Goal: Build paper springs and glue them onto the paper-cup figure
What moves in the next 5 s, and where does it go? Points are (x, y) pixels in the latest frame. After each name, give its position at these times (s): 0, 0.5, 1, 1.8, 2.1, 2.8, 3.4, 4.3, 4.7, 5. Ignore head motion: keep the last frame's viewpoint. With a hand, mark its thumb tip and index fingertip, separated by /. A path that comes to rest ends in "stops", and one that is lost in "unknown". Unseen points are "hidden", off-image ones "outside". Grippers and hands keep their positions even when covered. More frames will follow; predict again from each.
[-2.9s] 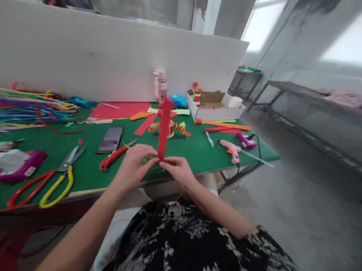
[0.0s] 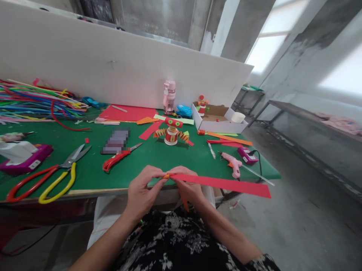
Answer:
paper spring of red, green and orange strips: (169, 175) (164, 180) (168, 171) (172, 161) (173, 159) (173, 158) (169, 161) (168, 157) (168, 160) (170, 159)
left hand: (165, 177)/(167, 177) (163, 178)/(162, 177) (160, 171)/(163, 165) (174, 167)/(168, 173) (172, 166)/(166, 172) (169, 167)/(166, 171) (170, 163)/(166, 162) (169, 160)/(162, 163) (171, 163)/(164, 166) (171, 164)/(164, 168)
right hand: (171, 175)/(166, 175) (173, 174)/(165, 173) (174, 170)/(168, 167) (177, 159)/(174, 158) (177, 161)/(175, 154) (179, 158)/(177, 156) (173, 161)/(174, 158) (173, 162)/(166, 175) (167, 164)/(173, 152) (171, 165)/(172, 158)

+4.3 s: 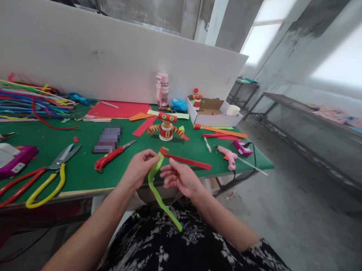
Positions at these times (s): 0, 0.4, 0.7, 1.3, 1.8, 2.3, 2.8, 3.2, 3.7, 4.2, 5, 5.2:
paper spring of red, green and orange strips: (163, 152) (163, 155) (165, 155) (167, 157) (172, 158) (166, 158) (163, 166) (164, 166) (169, 159) (168, 163) (159, 161) (164, 166)
left hand: (164, 156)/(158, 159) (166, 158)/(159, 162) (166, 160)/(159, 164) (163, 161)/(163, 164) (164, 163)/(165, 167) (162, 162)/(166, 159) (163, 163)/(159, 165) (165, 164)/(160, 163) (165, 161)/(163, 159) (164, 162)/(166, 161) (159, 161)/(157, 162) (167, 164)/(167, 166)
right hand: (168, 158)/(162, 171) (162, 160)/(169, 148) (166, 160)/(167, 153) (165, 164)/(167, 155) (173, 159)/(173, 157) (166, 159)/(167, 159) (164, 166)/(159, 167) (163, 170)/(159, 172) (167, 160)/(166, 160) (166, 163)/(163, 164) (195, 151)/(198, 147) (165, 166)/(163, 162)

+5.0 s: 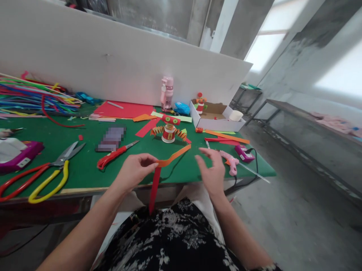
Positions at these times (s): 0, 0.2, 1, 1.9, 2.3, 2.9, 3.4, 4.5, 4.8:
paper spring of red, green and orange strips: (161, 163) (165, 168) (166, 165) (166, 164) (169, 165) (159, 156) (165, 158) (173, 156) (174, 158)
left hand: (160, 163)/(158, 164) (168, 166)/(168, 168) (164, 167)/(165, 169) (169, 167)/(164, 163) (168, 167)/(164, 170) (161, 156)/(155, 156) (167, 156)/(161, 158) (175, 162)/(169, 157) (173, 159)/(169, 160)
right hand: (196, 154)/(199, 150) (166, 168)/(164, 164) (167, 164)/(167, 165) (168, 163)/(165, 166) (169, 168)/(169, 166) (173, 167)/(166, 164) (169, 161)/(163, 162) (173, 155)/(177, 156) (171, 158)/(176, 159)

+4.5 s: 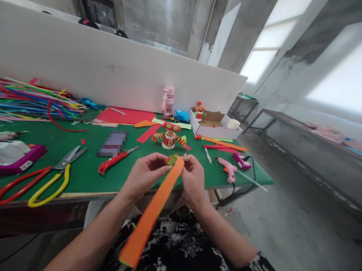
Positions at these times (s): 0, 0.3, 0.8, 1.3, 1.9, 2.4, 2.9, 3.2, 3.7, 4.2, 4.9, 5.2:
paper spring of red, green and orange strips: (174, 162) (175, 164) (179, 160) (170, 165) (167, 165) (170, 160) (167, 163) (166, 164) (166, 166) (169, 167) (170, 169) (169, 170)
left hand: (176, 167)/(170, 163) (174, 165)/(170, 166) (168, 161)/(166, 164) (171, 167)/(166, 173) (168, 164)/(163, 165) (160, 163)/(164, 160) (165, 165)/(166, 167) (168, 165)/(161, 166) (170, 167)/(166, 165) (171, 168)/(166, 168) (174, 167)/(168, 168) (174, 168)/(168, 169)
right hand: (174, 161)/(178, 162) (172, 164)/(177, 164) (180, 159)/(178, 160) (171, 166)/(171, 163) (167, 163)/(167, 166) (172, 159)/(173, 156) (170, 162)/(170, 164) (169, 163)/(167, 167) (167, 169)/(164, 171) (166, 169)/(169, 168) (174, 164)/(171, 168) (170, 168)/(171, 167)

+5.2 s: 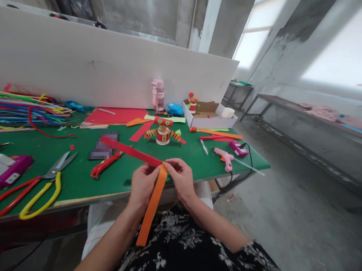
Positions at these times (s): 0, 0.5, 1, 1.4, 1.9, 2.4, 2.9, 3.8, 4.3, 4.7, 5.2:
paper spring of red, green and orange strips: (163, 166) (164, 166) (160, 177) (162, 177) (168, 173) (161, 178) (159, 180) (158, 178) (161, 180) (161, 167) (161, 166)
left hand: (167, 164)/(163, 165) (170, 167)/(166, 165) (163, 178)/(163, 178) (164, 179)/(158, 184) (138, 168)/(137, 170) (160, 179)/(153, 187) (148, 182)/(135, 188) (159, 173)/(158, 176) (155, 181)/(164, 179) (158, 164)/(161, 161) (161, 167)/(161, 170)
right hand: (164, 163)/(165, 163) (168, 163)/(165, 166) (162, 176)/(161, 179) (161, 179)/(163, 179) (166, 171)/(170, 172) (159, 178)/(163, 180) (155, 179)/(162, 180) (159, 176)/(159, 178) (162, 175)/(162, 180) (162, 165)/(160, 166) (163, 167)/(162, 169)

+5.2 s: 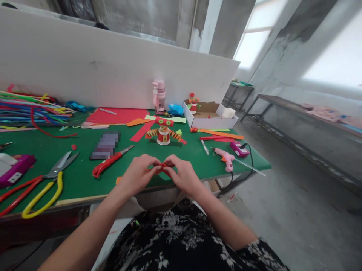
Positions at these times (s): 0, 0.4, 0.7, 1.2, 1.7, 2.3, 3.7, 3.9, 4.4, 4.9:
paper spring of red, green and orange strips: (162, 166) (162, 164) (141, 151) (160, 161) (168, 171) (168, 171) (173, 170) (172, 171) (170, 175) (169, 178)
left hand: (162, 167)/(162, 169) (161, 165)/(161, 170) (142, 149)/(139, 149) (161, 162)/(156, 163) (172, 173)/(166, 173) (172, 171)/(164, 176) (177, 174)/(173, 174) (172, 173)/(170, 173) (170, 172)/(166, 176) (171, 175)/(167, 175)
right hand: (164, 167)/(163, 168) (169, 167)/(159, 169) (185, 158)/(176, 153) (162, 167)/(160, 167) (169, 172)/(171, 179) (171, 171)/(172, 174) (173, 170)/(174, 170) (171, 172)/(173, 172) (171, 174)/(173, 175) (169, 178)/(171, 179)

